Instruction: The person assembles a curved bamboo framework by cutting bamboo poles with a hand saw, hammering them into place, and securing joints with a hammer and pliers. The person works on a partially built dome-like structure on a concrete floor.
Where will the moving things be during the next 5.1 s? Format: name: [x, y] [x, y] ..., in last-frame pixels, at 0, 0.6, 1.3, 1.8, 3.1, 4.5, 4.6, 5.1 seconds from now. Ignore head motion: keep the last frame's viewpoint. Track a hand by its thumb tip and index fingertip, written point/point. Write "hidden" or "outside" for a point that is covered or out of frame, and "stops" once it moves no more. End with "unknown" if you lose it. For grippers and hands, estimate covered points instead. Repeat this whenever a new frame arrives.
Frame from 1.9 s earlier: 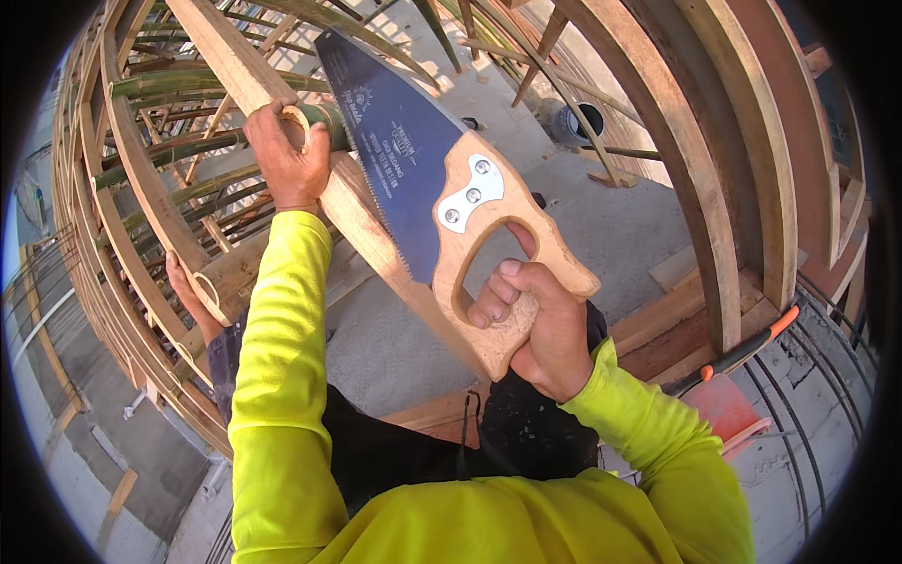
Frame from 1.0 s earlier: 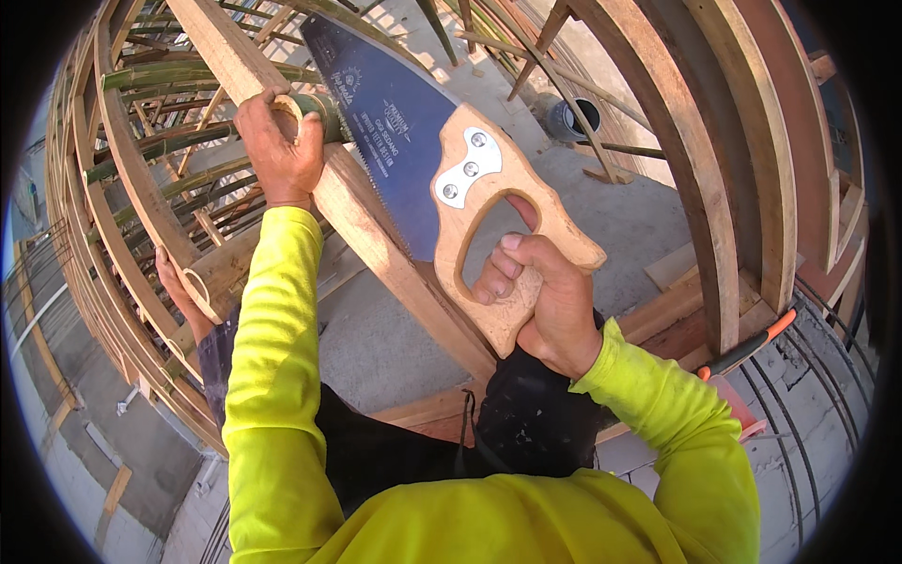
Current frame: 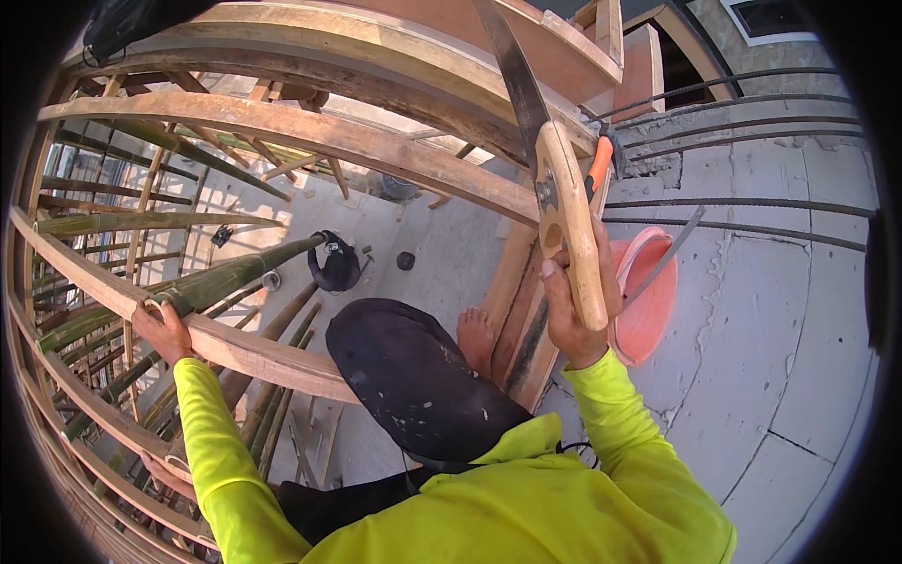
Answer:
hand saw with blue blade and wooden handle: [547, 148] [546, 99] [545, 113] stops
steel nail: hidden hidden hidden hidden hidden [357, 410] [366, 410] [201, 355]
left hand: [163, 302]/[143, 297] [172, 299]/[148, 294] [176, 302]/[151, 294] [172, 297]/[144, 281] [193, 356]/[166, 342] [347, 411]/[359, 406] [353, 405]/[363, 401] [199, 356]/[201, 353]
right hand: [549, 262]/[581, 207] [530, 162]/[532, 111] [726, 219]/[713, 200] [656, 261]/[648, 257] [612, 269]/[612, 260] [519, 353]/[527, 349] [522, 349]/[530, 347] [554, 386]/[553, 379]

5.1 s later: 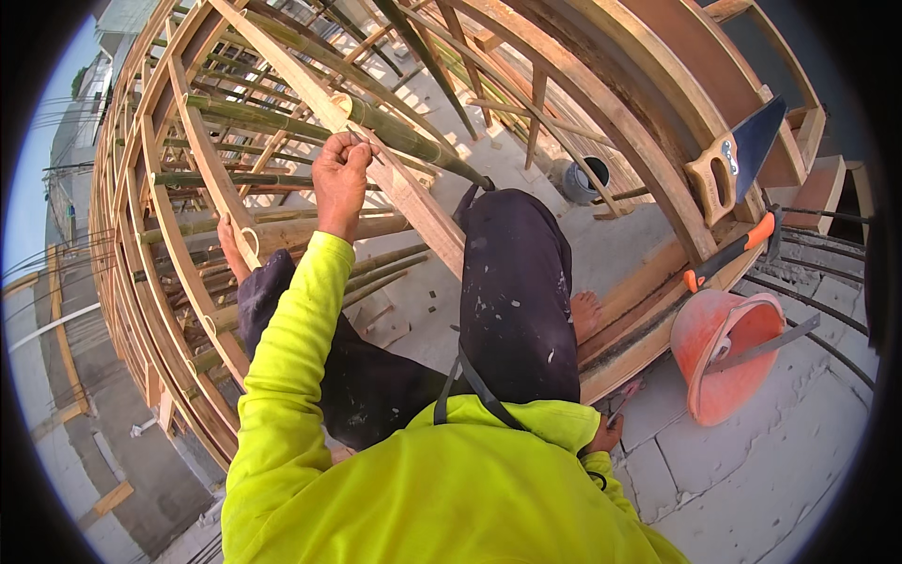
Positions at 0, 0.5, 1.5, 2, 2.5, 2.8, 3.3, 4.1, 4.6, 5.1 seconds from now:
claw hammer with red shaft and black-yellow grip: [616, 409] [642, 339] [444, 96] [436, 105] [464, 88] [468, 87] [443, 111] [458, 78] [430, 115] [448, 95]
steel nail: [365, 145] [354, 75] [370, 96] [373, 95] [377, 94] [379, 95] hidden hidden hidden hidden
left hand: [362, 145]/[365, 144] [357, 81]/[358, 84] [370, 98]/[369, 98] [372, 100]/[370, 99] [377, 95]/[373, 95] [376, 98]/[371, 98] [350, 90]/[348, 88] [334, 97]/[314, 97] stops
right hand: [602, 416]/[605, 410] [616, 357]/[620, 347] [440, 106]/[443, 87] [436, 109]/[440, 89] [445, 99]/[454, 80] [445, 106]/[453, 87] [438, 119]/[445, 99] [443, 93]/[456, 72] [428, 126]/[432, 107] [441, 103]/[449, 89]

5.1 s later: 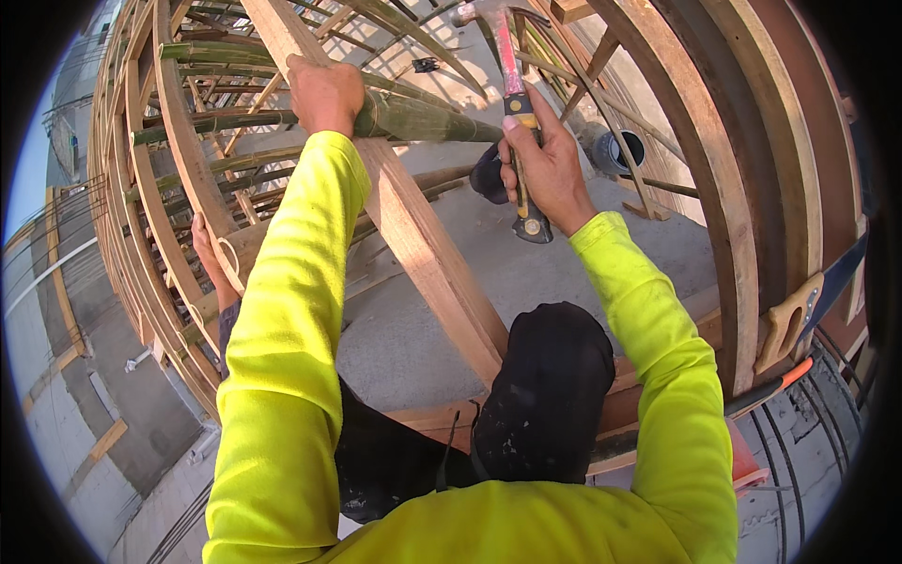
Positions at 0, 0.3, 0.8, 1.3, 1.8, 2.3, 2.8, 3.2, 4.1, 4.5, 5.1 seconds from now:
hand saw with blue blade and wooden handle: [809, 307] [809, 307] [809, 307] [809, 307] [809, 307] [809, 307] [809, 307] [809, 307] [813, 308] [814, 261] [822, 256]
claw hammer with red shaft and black-yellow grip: [517, 107] [497, 125] [463, 158] [519, 105] [497, 134] [517, 158] [731, 445] [720, 530] hidden hidden hidden
left hand: [333, 67]/[305, 65] [334, 70]/[308, 67] [336, 66]/[304, 61] [338, 69]/[298, 56] [337, 65]/[298, 52] [341, 60]/[304, 50] [284, 149]/[247, 141] [208, 210]/[206, 198] [184, 273]/[183, 250] [198, 358]/[154, 354] [306, 355]/[292, 341]
right hand: [507, 125]/[518, 91] [490, 145]/[500, 105] [470, 169]/[474, 139] [476, 148]/[481, 116] [473, 165]/[476, 132] [514, 198]/[519, 141] [697, 448]/[743, 442] [692, 535]/[735, 527] [742, 426]/[770, 405] [735, 315]/[765, 294] [758, 315]/[789, 295]

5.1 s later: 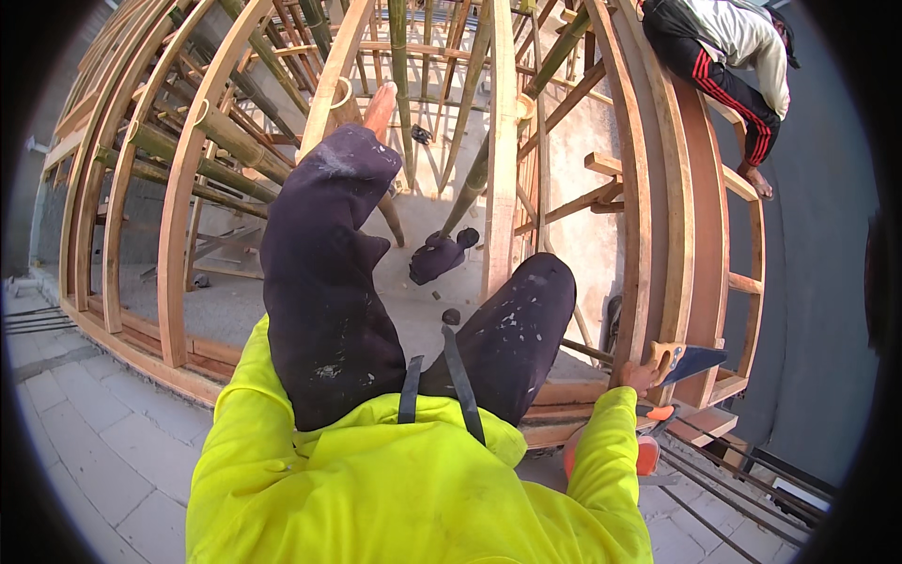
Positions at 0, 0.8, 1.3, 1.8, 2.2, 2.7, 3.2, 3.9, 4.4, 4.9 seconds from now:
hand saw with blue blade and wooden handle: [679, 362] [674, 358] [703, 313] [554, 154] [566, 197] [571, 209] [572, 184] [575, 171] [562, 188] [577, 203]
left hand: [309, 213]/[297, 196] [283, 244]/[285, 254] [286, 243]/[288, 251] [292, 246]/[294, 256] [293, 260]/[297, 267] [288, 272]/[296, 282] [291, 259]/[297, 281] [294, 255]/[303, 273] [201, 261]/[174, 249] [183, 289]/[171, 295]
right hand: [631, 367]/[655, 360] [629, 360]/[659, 344] [656, 326]/[681, 320] [529, 198]/[544, 179] [528, 216]/[548, 202] [529, 226]/[548, 214] [531, 210]/[550, 194] [526, 204]/[552, 185] [525, 225]/[543, 202] [519, 236]/[544, 225]

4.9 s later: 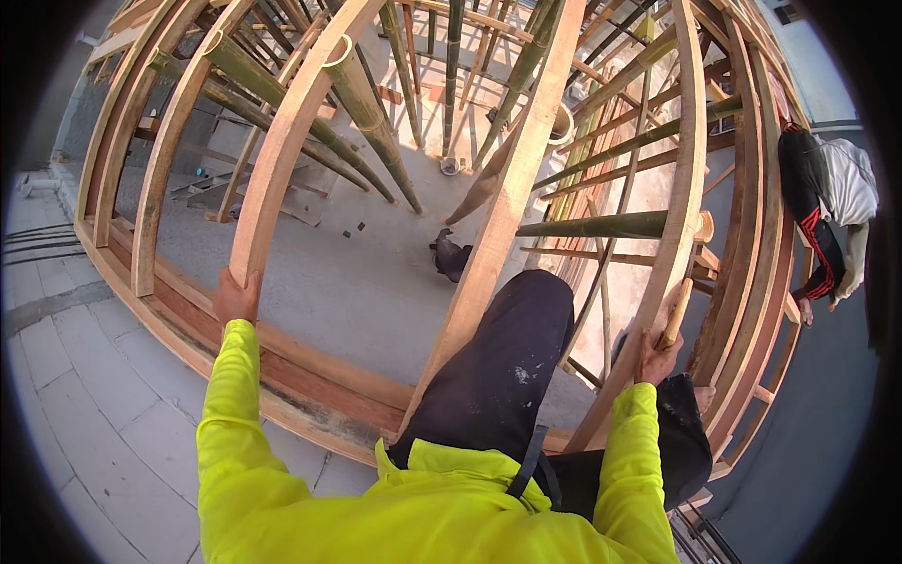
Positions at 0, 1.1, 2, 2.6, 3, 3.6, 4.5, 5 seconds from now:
hand saw with blue blade and wooden handle: [682, 296] [688, 293] [686, 291] [647, 275] [657, 258] [635, 294] [652, 267] [676, 238]
left hand: [255, 272]/[235, 274] [247, 274]/[229, 271] [526, 184]/[488, 163] [529, 187]/[490, 153] [522, 189]/[488, 152] [514, 173]/[488, 145] [514, 173]/[495, 150] [517, 176]/[498, 152]
right hand: [649, 331]/[670, 329] [631, 342]/[652, 326] [622, 334]/[639, 322] [587, 338]/[615, 310] [588, 320]/[626, 284] [566, 362]/[603, 323] [592, 326]/[631, 289] [611, 295]/[647, 262]

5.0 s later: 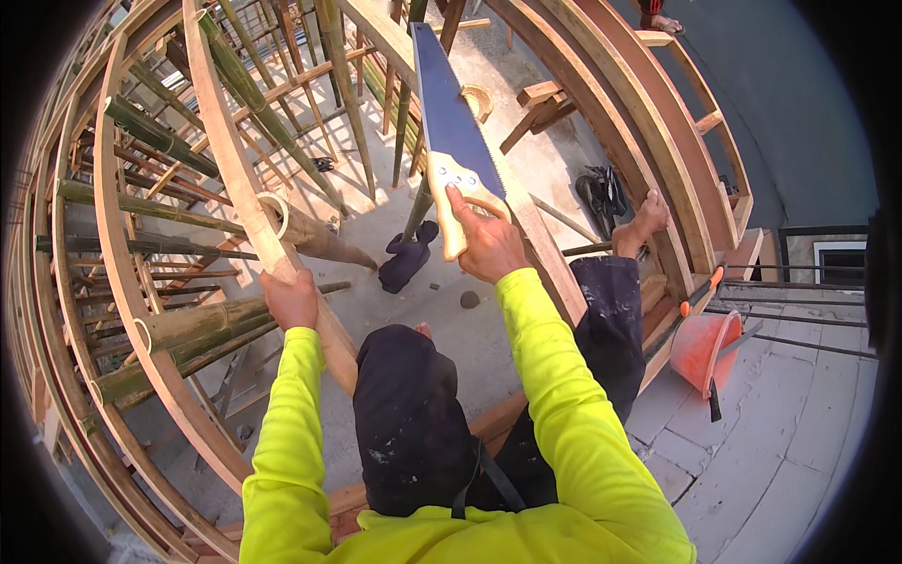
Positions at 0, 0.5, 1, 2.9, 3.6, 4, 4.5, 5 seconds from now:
hand saw with blue blade and wooden handle: [452, 145] [450, 129] [457, 170] [465, 168] [473, 215] [481, 234] [474, 204] [464, 136]
right hand: [460, 253]/[450, 198] [453, 229]/[447, 174] [470, 281]/[460, 227] [473, 275]/[465, 223] [478, 314]/[468, 260] [485, 336]/[477, 282] [478, 297]/[469, 243] [471, 248]/[466, 192]

